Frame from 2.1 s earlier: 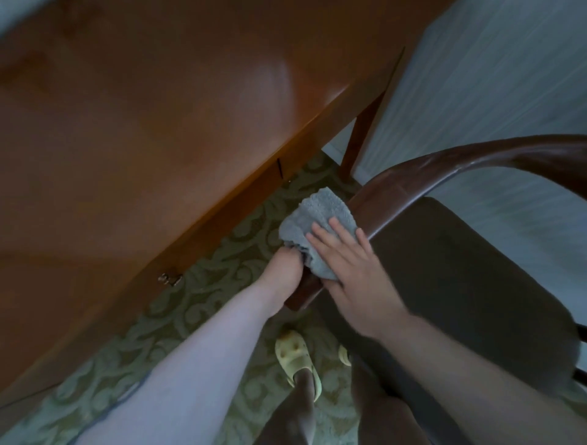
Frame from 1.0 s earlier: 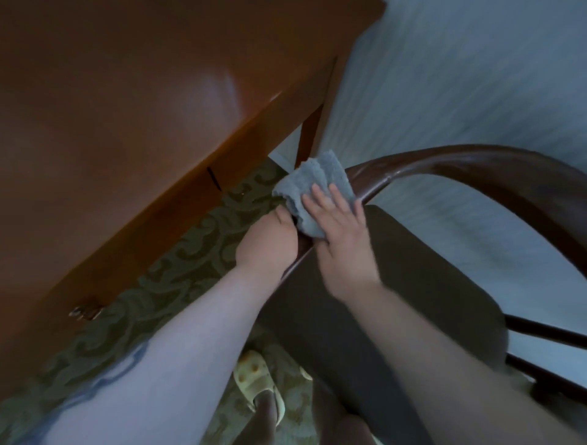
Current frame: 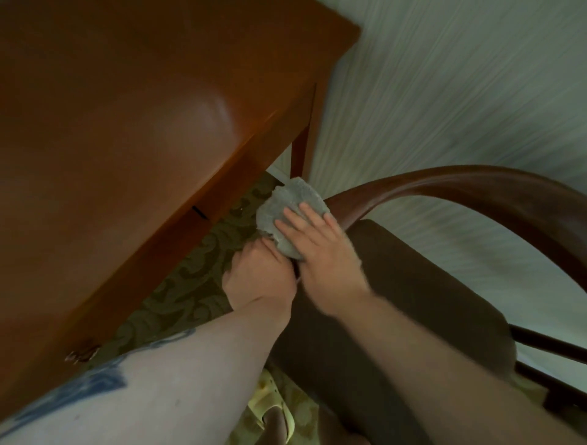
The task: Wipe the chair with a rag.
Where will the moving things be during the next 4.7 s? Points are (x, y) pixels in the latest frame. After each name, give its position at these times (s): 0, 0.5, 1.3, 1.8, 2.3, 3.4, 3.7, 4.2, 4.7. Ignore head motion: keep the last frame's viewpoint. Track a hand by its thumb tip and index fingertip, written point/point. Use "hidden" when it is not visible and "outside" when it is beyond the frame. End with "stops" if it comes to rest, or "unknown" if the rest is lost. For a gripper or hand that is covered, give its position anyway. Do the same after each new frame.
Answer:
grey cleaning rag: (293, 215) (279, 233) (235, 314) (311, 212) (341, 193) (360, 186) (310, 207) (276, 244) (283, 246)
left hand: (271, 238)/(272, 251) (260, 258)/(276, 263) (210, 290)/(236, 300) (271, 233)/(280, 246) (273, 216)/(282, 244) (279, 215)/(285, 243) (279, 219)/(280, 236) (241, 264)/(256, 268) (224, 291)/(246, 317)
right hand: (304, 252)/(278, 216) (290, 273)/(268, 237) (234, 371)/(213, 327) (322, 249)/(303, 209) (335, 226)/(333, 184) (350, 212)/(353, 176) (314, 238)/(302, 202) (298, 284)/(275, 247) (287, 287)/(276, 247)

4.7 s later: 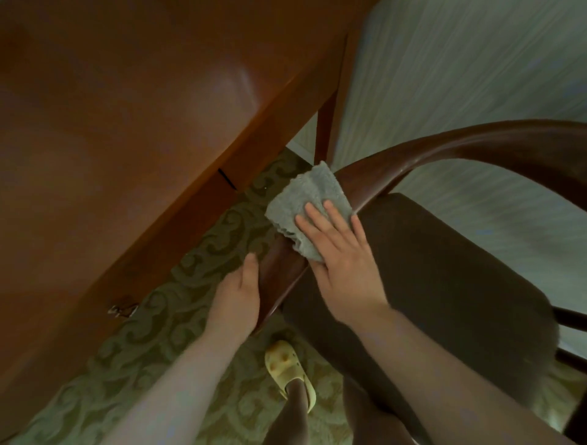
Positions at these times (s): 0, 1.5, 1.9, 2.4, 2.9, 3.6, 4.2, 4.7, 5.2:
grey cleaning rag: (310, 209) (436, 139) (401, 142) (490, 117) (473, 122) (433, 125) (474, 129) (441, 146) (413, 134)
left hand: (251, 253)/(273, 280) (364, 156)/(361, 171) (367, 157)/(361, 174) (368, 148)/(361, 177) (382, 133)/(378, 162) (388, 135)/(381, 161) (385, 134)/(379, 161) (387, 134)/(379, 160) (388, 144)/(379, 159)
right hand: (314, 251)/(303, 210) (427, 175)/(430, 126) (404, 149)/(405, 130) (487, 114)/(501, 118) (464, 129)/(476, 123) (435, 116)/(440, 134) (456, 146)/(468, 127) (443, 166)/(440, 127) (412, 124)/(418, 137)

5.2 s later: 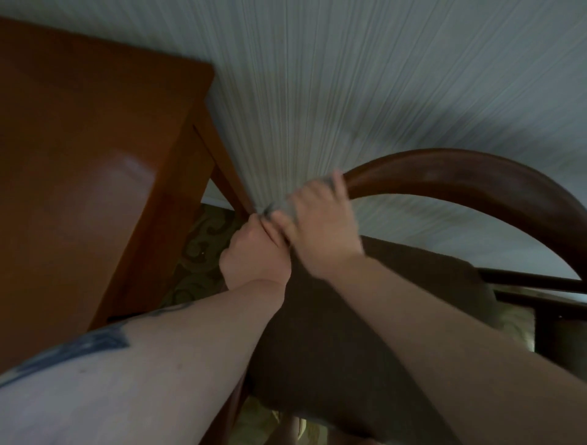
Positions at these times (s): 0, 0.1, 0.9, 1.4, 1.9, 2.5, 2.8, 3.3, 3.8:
grey cleaning rag: (286, 206) (278, 211) (335, 165) (363, 155) (415, 145) (528, 197) (551, 210) (560, 218) (374, 149)
left hand: (271, 219)/(270, 233) (272, 220)/(269, 231) (327, 185)/(321, 196) (331, 172)/(322, 190) (329, 171)/(325, 187) (403, 139)/(387, 169) (399, 137)/(387, 167) (404, 140)/(384, 168) (329, 192)/(316, 205)
right hand: (277, 204)/(295, 200) (267, 214)/(282, 206) (330, 161)/(339, 167) (364, 149)/(368, 158) (414, 142)/(424, 142) (562, 170)/(541, 188) (586, 191)/(566, 197) outside/(578, 208) (359, 192)/(358, 154)

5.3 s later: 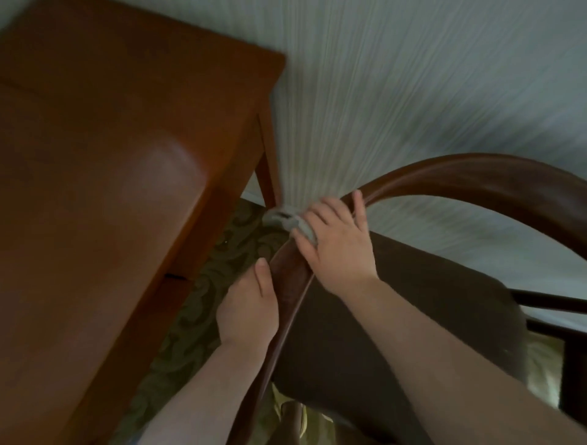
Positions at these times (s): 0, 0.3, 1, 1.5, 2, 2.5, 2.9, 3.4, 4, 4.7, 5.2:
grey cleaning rag: (295, 222) (302, 221) outside outside outside outside outside outside outside outside outside
left hand: (264, 258)/(274, 279) (273, 258)/(275, 263) (483, 165)/(476, 146) outside outside outside outside outside outside outside outside
right hand: (294, 231)/(299, 219) (310, 222)/(314, 207) outside outside outside outside outside outside outside outside outside

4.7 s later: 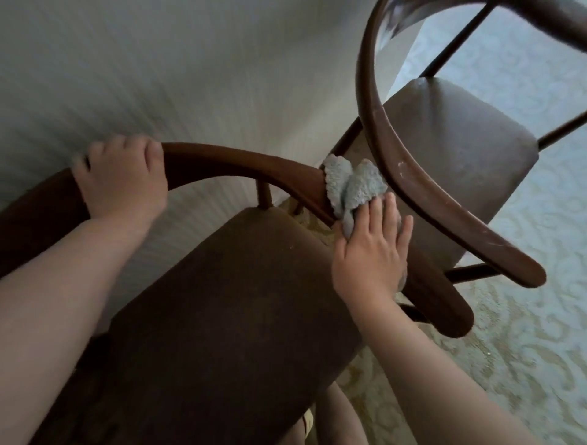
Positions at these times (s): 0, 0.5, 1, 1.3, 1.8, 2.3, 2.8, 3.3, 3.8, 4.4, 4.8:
grey cleaning rag: (353, 188) (258, 144) (226, 144) (218, 159) (110, 179) (71, 209) outside outside outside (216, 379) (198, 352)
left hand: (148, 143)/(140, 148) (145, 146)/(138, 150) (141, 150)/(138, 138) (35, 188)/(45, 192) outside outside outside outside outside outside outside
right hand: (342, 224)/(367, 197) (243, 164)/(261, 138) (217, 138)/(234, 143) (203, 132)/(228, 153) (61, 164)/(102, 176) outside/(45, 201) outside outside outside (210, 357)/(188, 347) (224, 359)/(205, 347)

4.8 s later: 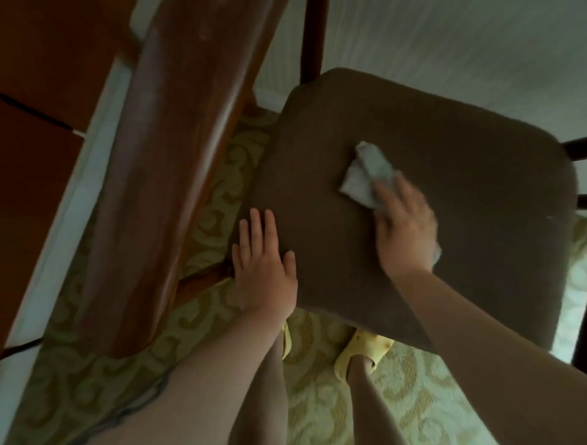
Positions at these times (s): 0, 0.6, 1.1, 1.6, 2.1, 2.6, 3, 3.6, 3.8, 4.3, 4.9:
grey cleaning rag: (371, 180) (319, 144) (348, 292) (417, 261) (565, 209) (585, 291) (561, 139) (422, 241) (461, 220) (515, 190) (243, 193)
left hand: (287, 245)/(263, 206) (246, 209)/(231, 196) (255, 211)/(235, 200) (427, 250)/(420, 215) (418, 256)/(414, 215) (429, 233)/(430, 195) (424, 207)/(422, 167) (358, 219)/(348, 181) (342, 238)/(325, 199) (311, 227)/(293, 190) (243, 208)/(230, 202)
right hand: (380, 213)/(383, 183) (311, 181)/(319, 147) (291, 300)/(275, 283) (414, 289)/(410, 262) (542, 247)/(549, 214) (552, 309)/(571, 290) (545, 174)/(548, 144) (417, 285)/(409, 244) (462, 262)/(455, 230) (482, 223)/(497, 192) (263, 216)/(237, 202)

